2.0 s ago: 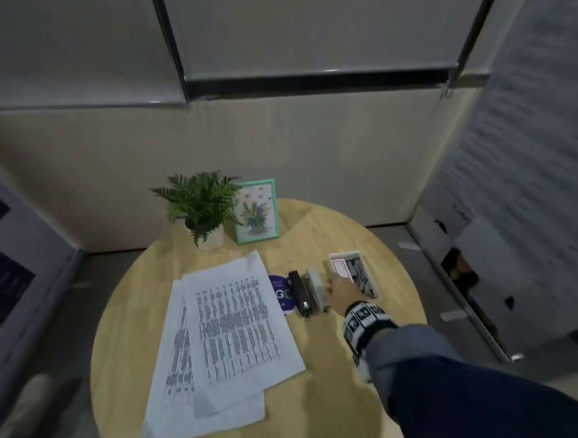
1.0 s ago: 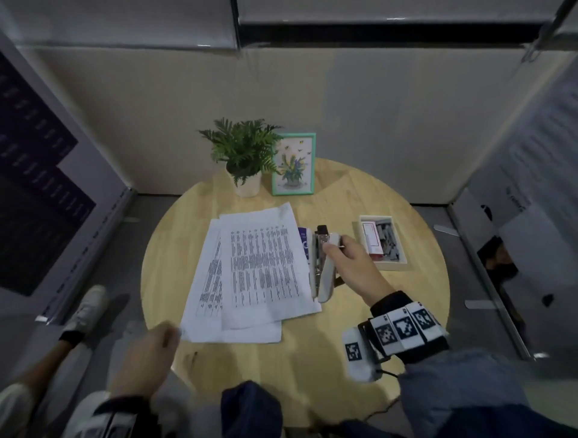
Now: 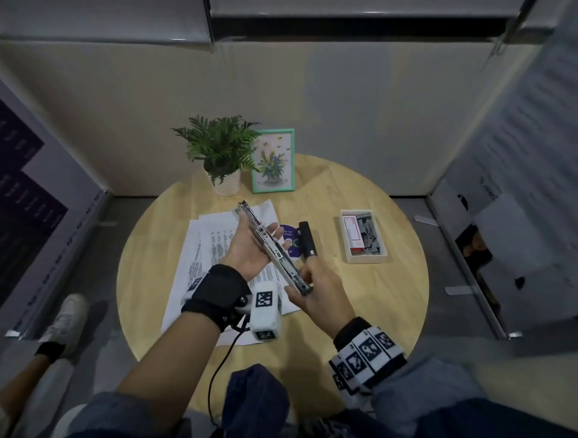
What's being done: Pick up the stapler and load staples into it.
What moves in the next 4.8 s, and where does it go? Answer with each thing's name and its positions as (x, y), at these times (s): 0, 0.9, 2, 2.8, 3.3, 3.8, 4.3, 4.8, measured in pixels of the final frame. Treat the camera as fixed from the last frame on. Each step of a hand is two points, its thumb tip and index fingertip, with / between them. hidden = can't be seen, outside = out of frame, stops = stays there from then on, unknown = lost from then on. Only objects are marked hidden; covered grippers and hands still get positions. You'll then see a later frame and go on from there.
light grey stapler: (275, 249) (285, 247) (307, 249) (310, 252) (314, 258) (290, 243) (322, 228) (320, 279)
printed paper sheets: (230, 244) (230, 244) (230, 244) (230, 244) (230, 244) (230, 244) (230, 244) (249, 261)
strip of staples: hidden (368, 231) (318, 217) (315, 218) hidden hidden hidden hidden
left hand: (247, 211)/(270, 223) (282, 225)/(288, 222) (315, 232)/(322, 220) (313, 218)/(323, 227) (311, 227)/(327, 231) (262, 235)/(271, 227) (312, 230)/(318, 229) (231, 301)/(197, 289)
right hand: (286, 289)/(305, 281) (375, 236)/(372, 230) (319, 217)/(319, 213) (318, 216)/(314, 213) (316, 201)/(323, 196) (307, 267)/(315, 261) (340, 182)/(304, 213) (308, 237)/(306, 272)

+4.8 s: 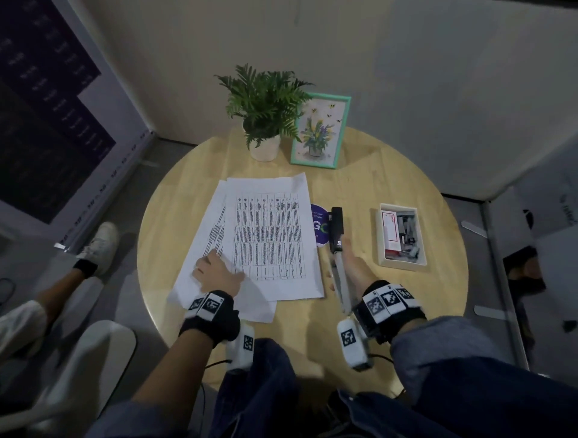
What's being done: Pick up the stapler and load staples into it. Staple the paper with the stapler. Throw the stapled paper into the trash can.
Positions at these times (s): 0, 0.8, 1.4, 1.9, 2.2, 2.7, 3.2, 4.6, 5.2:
light grey stapler: (340, 275) (310, 259) (347, 274) (356, 260) (340, 244) (340, 240) (333, 240) (358, 235) hidden
printed paper sheets: (269, 238) (267, 285) (267, 282) (267, 290) (261, 279) (269, 278) (275, 278) (282, 218) (283, 234)
printed paper sheets: (208, 242) (259, 305) stops
left hand: (244, 273)/(213, 253) (283, 265)/(290, 225) (312, 236)/(306, 241) (311, 215)/(296, 230) (310, 207)/(297, 219) (317, 216)/(298, 227) (319, 219)/(302, 228) (298, 174)/(302, 181) (311, 165)/(313, 174)
right hand: (338, 228)/(327, 263) (296, 273)/(294, 262) (317, 259)/(330, 249) (368, 203)/(345, 261) (336, 198)/(339, 248) (343, 192)/(325, 239) (342, 198)/(328, 239) (343, 179)/(337, 183) (333, 181)/(331, 180)

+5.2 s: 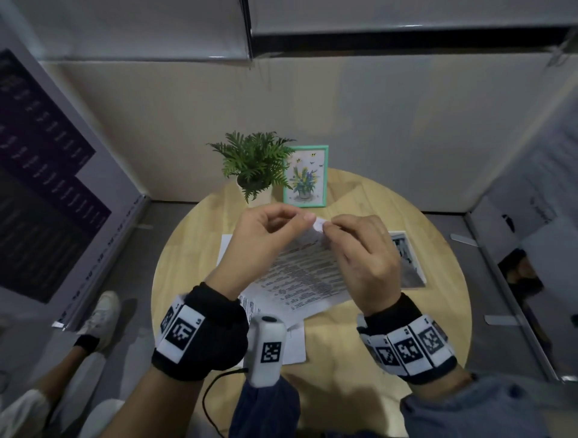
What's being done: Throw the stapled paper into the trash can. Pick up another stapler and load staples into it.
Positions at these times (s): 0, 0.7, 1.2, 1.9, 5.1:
left hand: (313, 216)/(316, 221) (313, 208)/(318, 194) (310, 195)/(317, 181) (320, 190)/(327, 176) unknown
right hand: (332, 224)/(329, 223) (340, 216)/(336, 214) (333, 204)/(333, 201) (341, 198)/(344, 200) unknown

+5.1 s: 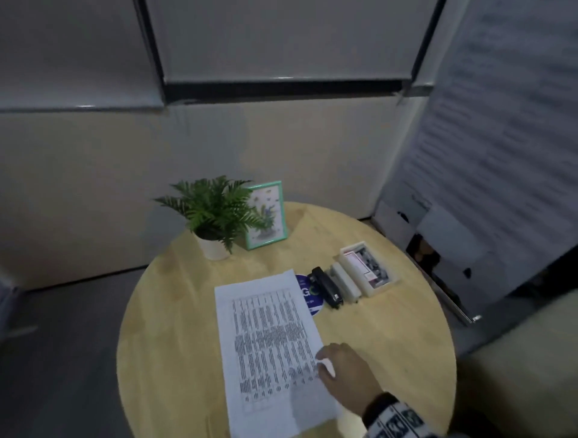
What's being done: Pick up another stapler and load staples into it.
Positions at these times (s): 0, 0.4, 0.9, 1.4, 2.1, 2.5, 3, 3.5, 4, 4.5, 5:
black stapler: (326, 287) hidden hidden hidden (342, 308) (331, 298) (305, 299) (314, 292) (316, 292) (339, 288) (349, 296)
strip of staples: hidden hidden hidden hidden hidden hidden hidden hidden (370, 254) (349, 253) (355, 260)

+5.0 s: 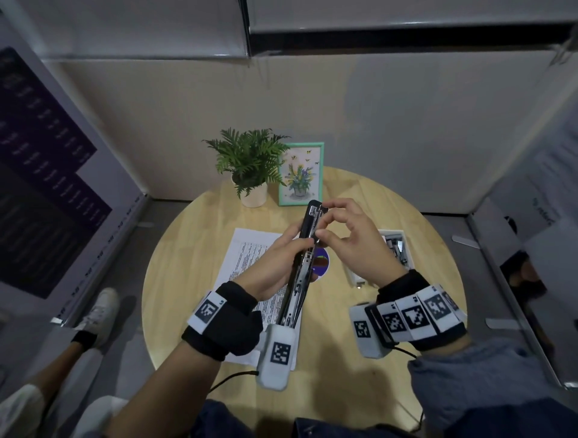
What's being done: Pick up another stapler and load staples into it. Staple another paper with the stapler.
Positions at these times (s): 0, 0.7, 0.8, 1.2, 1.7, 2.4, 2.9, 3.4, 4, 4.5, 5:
black stapler: (300, 264) (299, 269) (285, 259) (301, 262) (329, 273) (320, 295) (302, 296) (293, 293) (281, 279) (284, 281) (290, 289)
left hand: (313, 237)/(321, 217) (289, 233)/(293, 227) (273, 234)/(277, 227) (293, 257)/(305, 244) (321, 275)/(321, 267) (232, 298)/(212, 285) (243, 272)/(240, 263) (295, 274)/(301, 260) (280, 252)/(284, 239) (282, 251)/(293, 246) (290, 257)/(305, 253)
right hand: (317, 231)/(318, 232) (308, 245)/(320, 233) (289, 291)/(304, 260) (308, 256)/(313, 257) (357, 238)/(314, 252) (337, 257)/(308, 278) (322, 250)/(281, 275) (313, 240)/(272, 268) (273, 262)/(282, 263) (311, 244)/(292, 263) (299, 252)/(293, 253)

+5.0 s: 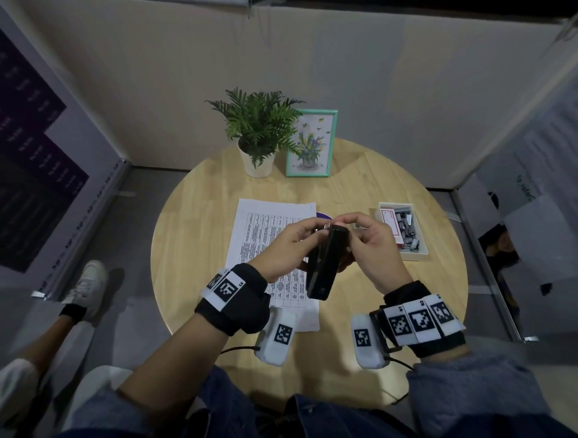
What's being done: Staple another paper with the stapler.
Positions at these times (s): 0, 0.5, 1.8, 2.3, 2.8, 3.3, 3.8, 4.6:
black stapler: (326, 262) (332, 263) (331, 262) (327, 264) (329, 271) (336, 259) (343, 258) (334, 299)
left hand: (327, 230)/(339, 225) (330, 236)/(339, 214) (340, 265)/(338, 216) (341, 273)/(336, 217) (346, 286)/(344, 221) (331, 228)/(337, 208) (325, 241)/(340, 227) (244, 282)/(232, 286)
right hand: (336, 225)/(330, 225) (337, 232)/(330, 227) (330, 233)/(336, 232) (326, 241)/(335, 234) (329, 236)/(337, 232) (359, 226)/(346, 229) (364, 219)/(319, 236) (339, 259)/(324, 293)

